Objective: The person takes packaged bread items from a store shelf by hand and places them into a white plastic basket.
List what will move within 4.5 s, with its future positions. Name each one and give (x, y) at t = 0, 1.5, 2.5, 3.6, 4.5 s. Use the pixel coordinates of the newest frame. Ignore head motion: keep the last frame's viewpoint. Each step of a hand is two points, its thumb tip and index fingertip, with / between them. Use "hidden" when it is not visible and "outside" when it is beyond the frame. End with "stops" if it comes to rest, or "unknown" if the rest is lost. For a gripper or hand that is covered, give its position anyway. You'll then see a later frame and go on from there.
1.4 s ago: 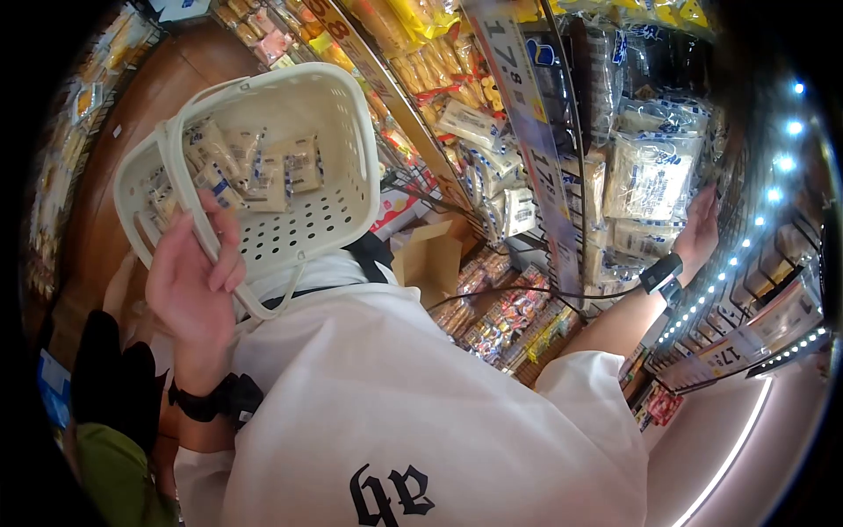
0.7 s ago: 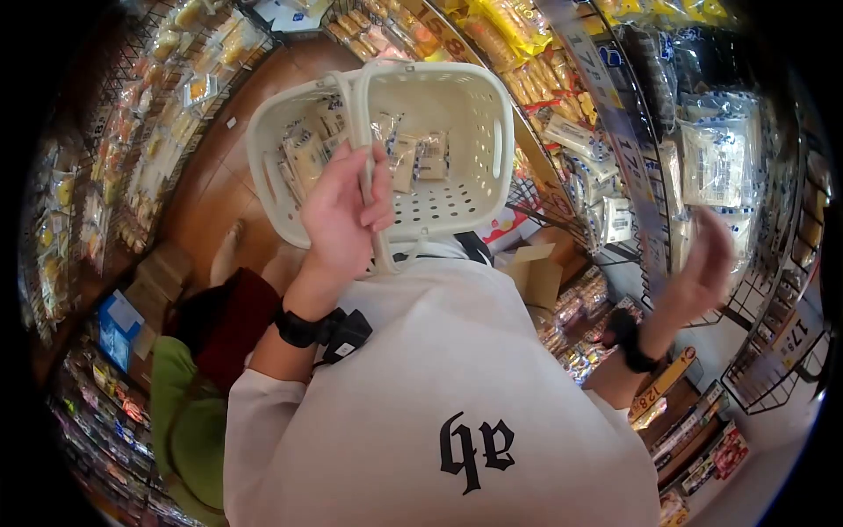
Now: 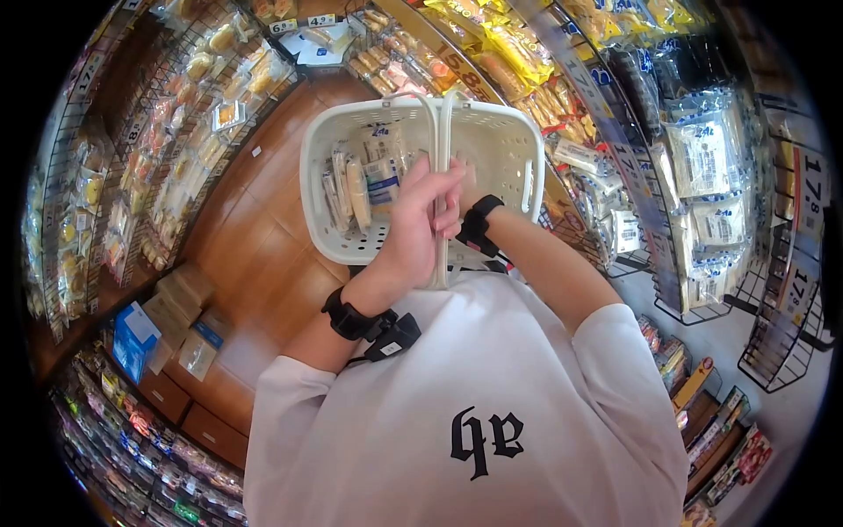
white plastic basket: (421, 178) (401, 138) (399, 130) (416, 141) (380, 156)
clear-wrapped white bread packs: (383, 165) (758, 144) (744, 107) hidden hidden
left hand: (445, 169)/(460, 166) (375, 148)/(396, 144) (369, 140)/(393, 137) (396, 145)/(409, 143) (360, 169)/(375, 165)
right hand: (421, 184)/(425, 178) (771, 168)/(767, 161) (743, 119)/(745, 116) (731, 157)/(750, 138) (703, 57)/(712, 67)

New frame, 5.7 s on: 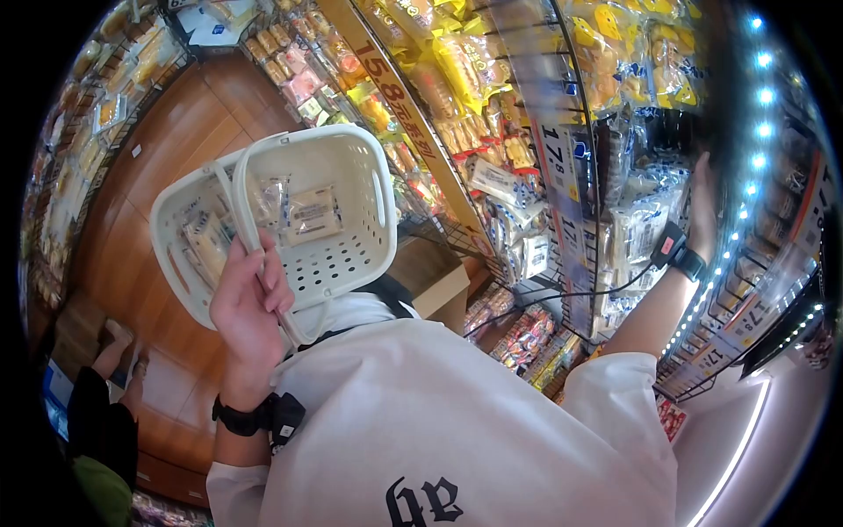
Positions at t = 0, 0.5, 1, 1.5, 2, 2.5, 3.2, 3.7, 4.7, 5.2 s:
white plastic basket: (274, 227) (281, 229) (288, 238) (351, 244) (407, 287) (547, 371) (531, 379) (515, 375) (508, 371) (504, 362)
clear-wrapped white bread packs: hidden hidden hidden hidden hidden hidden hidden hidden (437, 288) (415, 289)
left hand: (249, 250)/(269, 237) (247, 255)/(271, 239) (265, 259)/(281, 243) (273, 279)/(297, 261) (331, 312)/(349, 292) (531, 418)/(527, 388) (533, 387)/(528, 371) (518, 392)/(514, 370) (510, 376)/(509, 361) (512, 366)/(507, 349)
right hand: (702, 149)/(714, 146) (718, 156)/(722, 156) (701, 197)/(708, 178) (561, 505)/(553, 513) outside (397, 315)/(434, 272) (438, 298)/(449, 278) (424, 290)/(418, 289) (452, 277)/(468, 256) (417, 314)/(420, 294)

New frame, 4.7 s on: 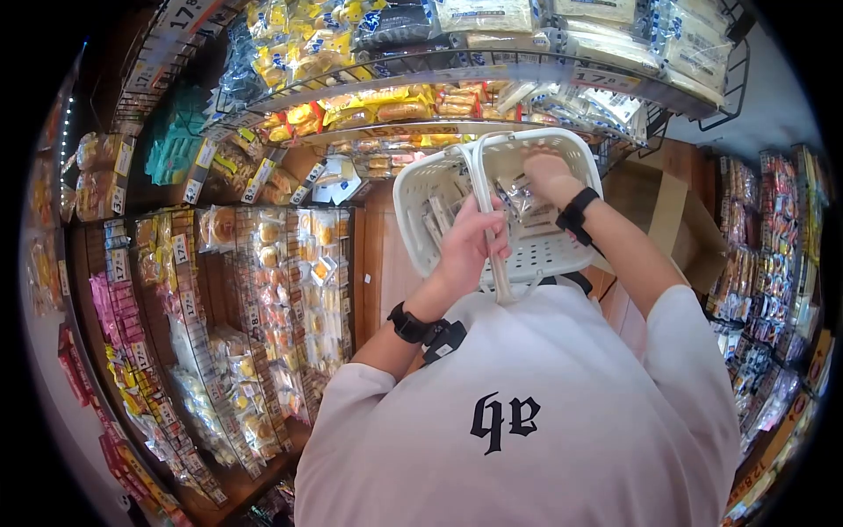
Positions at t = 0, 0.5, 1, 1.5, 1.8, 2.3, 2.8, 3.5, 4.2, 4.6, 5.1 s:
white plastic basket: (498, 213) (488, 209) (484, 206) (469, 200) (442, 200) (378, 210) (357, 201) (354, 195) (333, 214) (337, 210) (343, 199)
clear-wrapped white bread packs: (527, 200) (520, 216) (551, 206) (519, 228) (632, 125) outside hidden hidden hidden hidden hidden
clear-wrapped white bread packs: hidden hidden hidden hidden hidden hidden hidden (320, 215) (304, 240) (306, 232) (312, 223)
single clear-wrapped bread pack: hidden hidden hidden hidden hidden hidden hidden hidden hidden (408, 175) (348, 179)
left hand: (488, 215)/(499, 204) (487, 206)/(496, 195) (485, 206)/(483, 196) (519, 225)/(494, 189) (444, 211)/(454, 207) (357, 227)/(381, 222) (340, 221)/(355, 213) (341, 201)/(357, 195) (335, 212)/(350, 210) (335, 210)/(348, 203) (340, 204)/(355, 197)
right hand: (532, 182)/(524, 156) (537, 234)/(534, 217) (563, 238)/(552, 195) (530, 241)/(526, 191) (653, 119)/(643, 111) unknown

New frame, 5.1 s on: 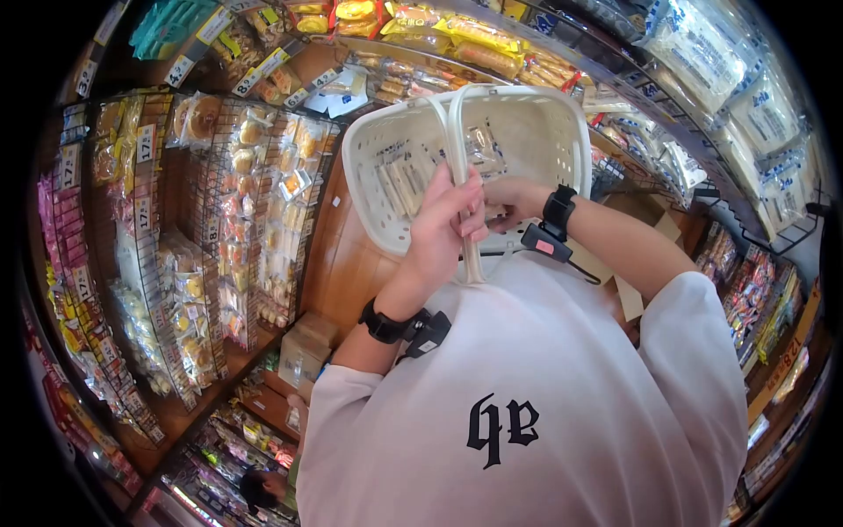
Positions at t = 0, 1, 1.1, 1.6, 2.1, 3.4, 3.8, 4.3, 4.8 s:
white plastic basket: (465, 171) (468, 150) (465, 149) (438, 146) (406, 145) (432, 161) (443, 175) (430, 172) (410, 163)
clear-wrapped white bread packs: hidden (548, 184) (623, 199) (810, 149) hidden hidden hidden hidden hidden
clear-wrapped white bread packs: (402, 184) (401, 158) (397, 155) (380, 159) (350, 164) (385, 163) (408, 165) (535, 162) (762, 101)
single clear-wrapped bread pack: (482, 149) (475, 122) (468, 119) (438, 124) (403, 125) (421, 136) (433, 165) (418, 162) (397, 156)
left hand: (462, 180)/(477, 174) (435, 179)/(454, 166) (436, 174)/(456, 163) (417, 166)/(440, 157) (396, 162)/(419, 151) (500, 196)/(497, 185) (486, 207)/(486, 193) (438, 172)/(454, 161) (418, 163)/(437, 152)
right hand: (478, 202)/(469, 200) (550, 182)/(549, 173) (644, 188)/(627, 176) (815, 164)/(804, 145) unknown

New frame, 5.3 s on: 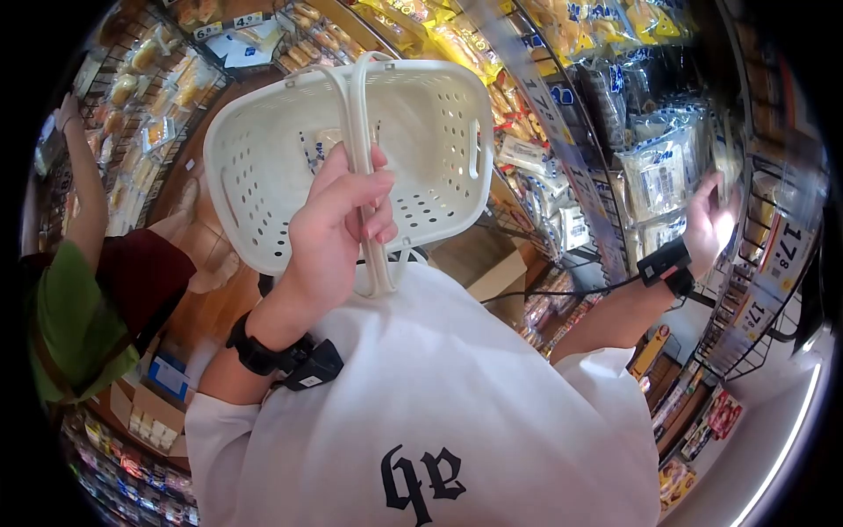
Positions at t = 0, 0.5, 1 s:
clear-wrapped white bread packs: (724, 165) (718, 145) (718, 143)
single clear-wrapped bread pack: (335, 148) (334, 135) (343, 132)
left hand: (369, 175)/(388, 159) (374, 158)/(391, 147) (373, 155)/(395, 144)
right hand: (733, 191)/(721, 177) (729, 176)/(718, 158) (737, 169)/(737, 155)

